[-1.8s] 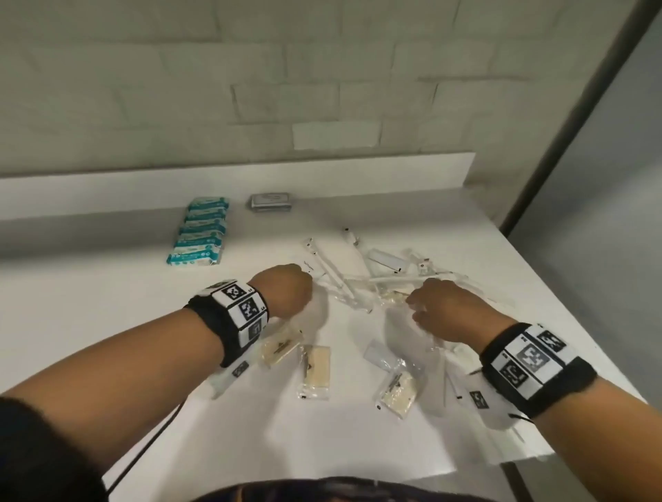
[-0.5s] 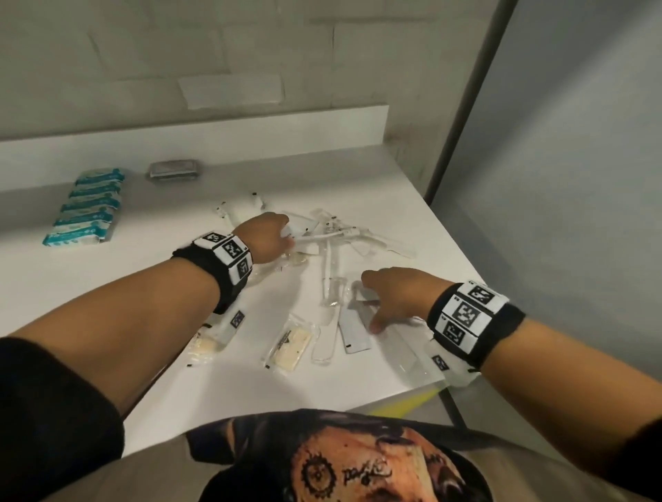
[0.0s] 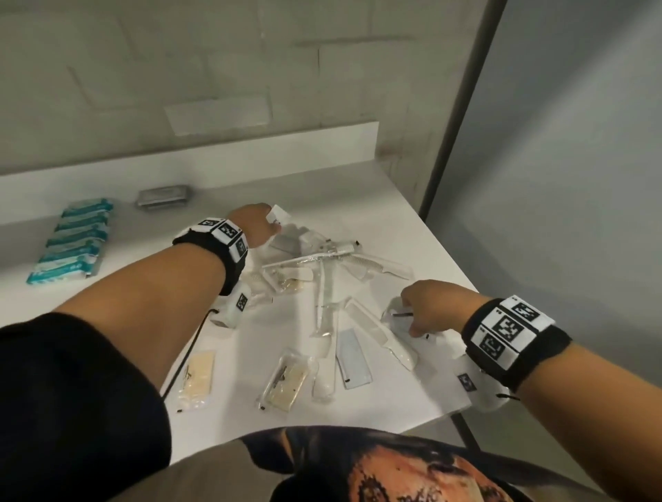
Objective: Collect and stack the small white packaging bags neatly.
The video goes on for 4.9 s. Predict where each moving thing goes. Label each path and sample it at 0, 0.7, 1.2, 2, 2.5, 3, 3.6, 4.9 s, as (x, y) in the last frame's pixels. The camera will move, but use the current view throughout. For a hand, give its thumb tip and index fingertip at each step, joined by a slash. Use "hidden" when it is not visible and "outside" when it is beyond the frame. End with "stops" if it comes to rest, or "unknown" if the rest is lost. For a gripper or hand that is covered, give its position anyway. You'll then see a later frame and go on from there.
stack of small white sachets: (277, 216) (286, 251) (266, 253) (160, 269) (103, 270) (111, 253) (124, 249) (78, 236)
small white sachet: (353, 359) (351, 370) (341, 358) (239, 293) (157, 242) (165, 283) (168, 262) (176, 252)
left hand: (280, 223)/(268, 215) (282, 263)/(271, 249) (271, 241)/(262, 253) (182, 289)/(188, 266) (123, 281)/(126, 260) (125, 254)/(141, 247) (138, 267)/(131, 250) (100, 246)/(91, 234)
right hand: (413, 330)/(409, 309) (368, 347)/(330, 343) (364, 355)/(345, 346) (169, 279)/(197, 277) (131, 259)/(140, 258) (157, 257)/(154, 261) (157, 265)/(141, 226) (168, 262)/(173, 262)

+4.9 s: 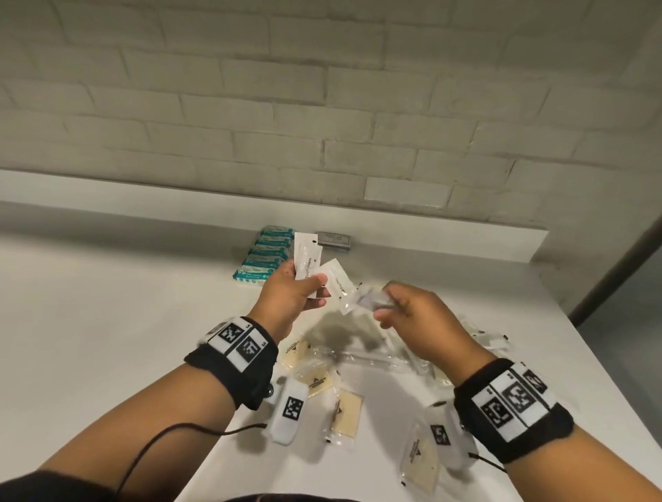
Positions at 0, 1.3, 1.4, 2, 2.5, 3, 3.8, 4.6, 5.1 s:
stack of small white sachets: (312, 264) (338, 292) (339, 291) (363, 284) (336, 267) (346, 295) (318, 283) (327, 305) (329, 272)
left hand: (325, 276)/(319, 264) (348, 302)/(348, 298) (336, 311)/(346, 298) (346, 276)/(357, 262) (351, 257)/(363, 265) (361, 292)/(373, 284) (315, 242)/(324, 252) (320, 313)/(314, 303) (327, 277)/(318, 271)
right hand: (375, 308)/(377, 310) (353, 309)/(346, 295) (354, 313)/(343, 289) (361, 288)/(358, 278) (335, 284)/(370, 231) (332, 333)/(343, 231) (320, 290)/(320, 289) (338, 313)/(335, 300) (339, 278)/(341, 273)

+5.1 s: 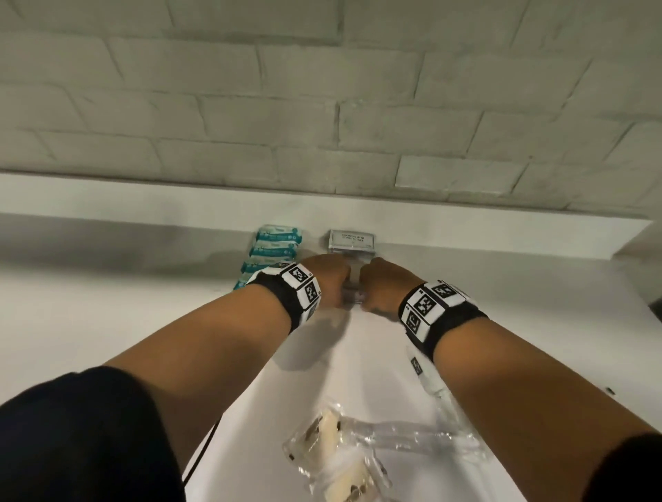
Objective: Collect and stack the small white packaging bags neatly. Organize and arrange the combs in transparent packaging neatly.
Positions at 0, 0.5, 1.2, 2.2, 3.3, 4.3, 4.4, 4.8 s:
stack of small white sachets: (353, 294) (351, 270) stops
clear packet of beige sticks: outside outside outside outside (549, 484) hidden hidden hidden
bunch of beige stick packets: (352, 484) (352, 484) (352, 484) (357, 482) (499, 455) (446, 401) (428, 400) (345, 399)
left hand: (351, 303)/(337, 294) (338, 276)/(336, 266) (345, 311)/(331, 299) outside outside/(489, 480) (427, 406)/(450, 397) (416, 409)/(478, 403) (366, 448)/(381, 415)
right hand: (367, 302)/(368, 293) (362, 278)/(365, 268) (390, 324)/(401, 314) outside outside (488, 447)/(470, 397) (462, 449)/(443, 408) (390, 470)/(406, 466)

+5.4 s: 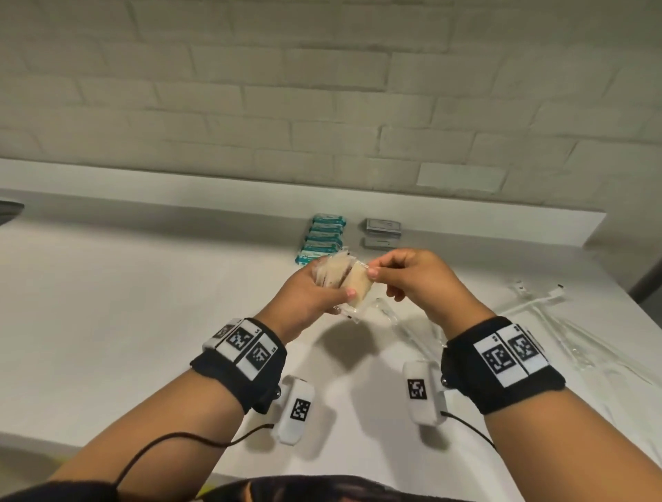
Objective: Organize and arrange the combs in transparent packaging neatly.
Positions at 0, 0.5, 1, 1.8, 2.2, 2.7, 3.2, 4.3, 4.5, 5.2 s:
clear packet of beige sticks: (357, 284) (338, 292) (339, 367) (331, 360) (331, 360) (331, 360) hidden hidden hidden hidden
clear packet of beige sticks: hidden hidden hidden hidden (308, 277) (313, 283) (336, 355) (333, 360) (333, 360) hidden
bunch of beige stick packets: (333, 272) (307, 264) (289, 274) (299, 268) (282, 265) (286, 267) (285, 284) (291, 285) (276, 290) (282, 283)
clear packet of beige sticks: hidden hidden hidden hidden hidden hidden hidden (330, 289) (337, 309) (333, 356)
left hand: (353, 291)/(350, 263) (328, 276)/(327, 266) (300, 273)/(308, 266) (305, 259)/(318, 259) (306, 278)/(306, 262) (309, 281)/(308, 266) (290, 286)/(301, 276) (307, 291)/(310, 283) (288, 283)/(298, 276) (307, 291)/(306, 286)
right hand: (368, 271)/(366, 266) (354, 269)/(354, 274) (340, 340)/(340, 344) (320, 268)/(327, 270) (325, 277)/(319, 273) (330, 274)/(334, 272) (337, 331)/(341, 331) (338, 271)/(340, 274) (340, 287)/(346, 291) (298, 254)/(306, 271)

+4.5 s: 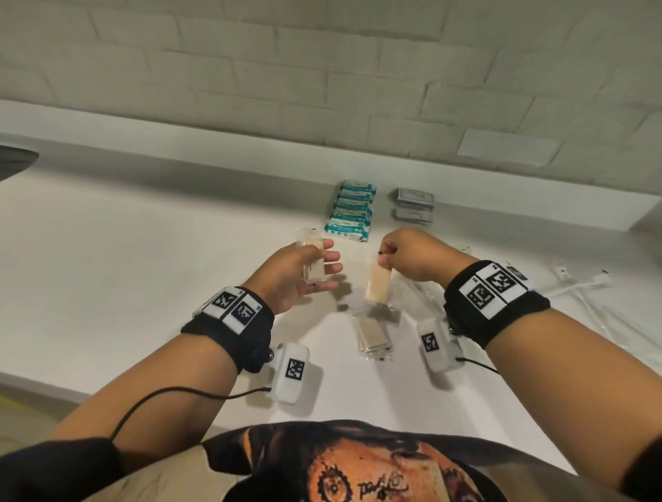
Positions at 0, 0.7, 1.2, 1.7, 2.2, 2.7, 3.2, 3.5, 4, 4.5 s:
bunch of beige stick packets: (312, 258) (320, 251) (313, 249) (305, 261) (375, 330) (375, 330) (375, 330) (379, 329) (380, 322) (384, 306)
clear packet of beige sticks: (380, 282) (372, 329) (372, 329) hidden hidden hidden hidden hidden hidden hidden
clear packet of beige sticks: hidden hidden (359, 255) (376, 329) hidden hidden hidden hidden hidden hidden
left hand: (326, 250)/(335, 244) (347, 261)/(348, 256) (332, 251)/(345, 250) (321, 269)/(329, 257) (326, 260)/(333, 250) (338, 242)/(334, 238) (346, 281)/(346, 279) (363, 316)/(358, 328) (366, 322)/(365, 326) (376, 319)/(374, 274)
right hand: (380, 259)/(384, 263) (343, 221)/(347, 240) (374, 242)/(373, 242) (370, 305)/(372, 304) (351, 237)/(347, 235) (352, 245)/(356, 234) (391, 238)/(391, 243) (374, 296)/(380, 294) (378, 322)/(382, 324) (387, 319)/(390, 298)

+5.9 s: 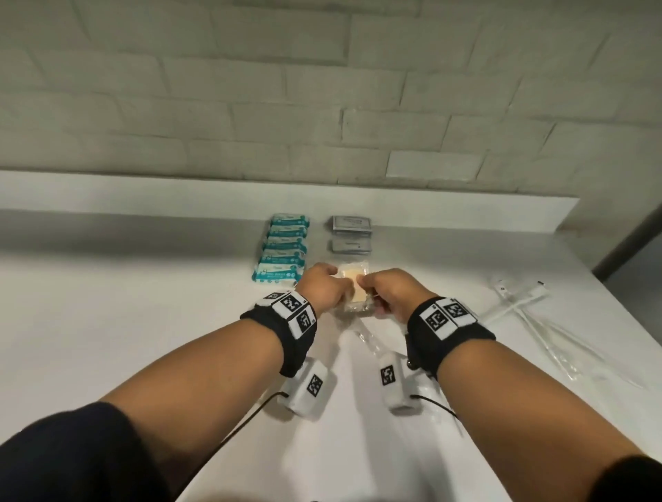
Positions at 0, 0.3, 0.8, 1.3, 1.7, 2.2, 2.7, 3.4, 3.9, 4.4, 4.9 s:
bunch of beige stick packets: (355, 286) (353, 268) stops
long white item in clear wrapper: (390, 364) (390, 364) (390, 364) (390, 364) (400, 394) (438, 270) (448, 310) (535, 253) (543, 307) (477, 268) (472, 265)
long white item in clear wrapper: (514, 302) (514, 302) (514, 302) (514, 302) (514, 302) (514, 302) (514, 302) (525, 286) (543, 274) (496, 268) (500, 280)
comb in clear wrapper: hidden hidden hidden (443, 370) (452, 391) (460, 404) (388, 409) stops
left hand: (356, 286)/(342, 275) (348, 265)/(341, 272) (347, 259)/(338, 275) (370, 313)/(383, 299) (353, 366)/(354, 362) (396, 294)/(401, 299) (401, 326)/(406, 313) (486, 274)/(476, 266) (492, 304)/(490, 296) (429, 296)/(420, 292) (449, 264)/(436, 246)
right hand: (357, 282)/(362, 289) (355, 268)/(360, 271) (354, 266)/(358, 274) (421, 325)/(418, 314) (446, 351)/(422, 351) (454, 338)/(417, 324) (508, 338)/(484, 331) (581, 306)/(579, 300) (569, 304)/(563, 311) (525, 295)/(522, 303) (504, 263)/(500, 244)

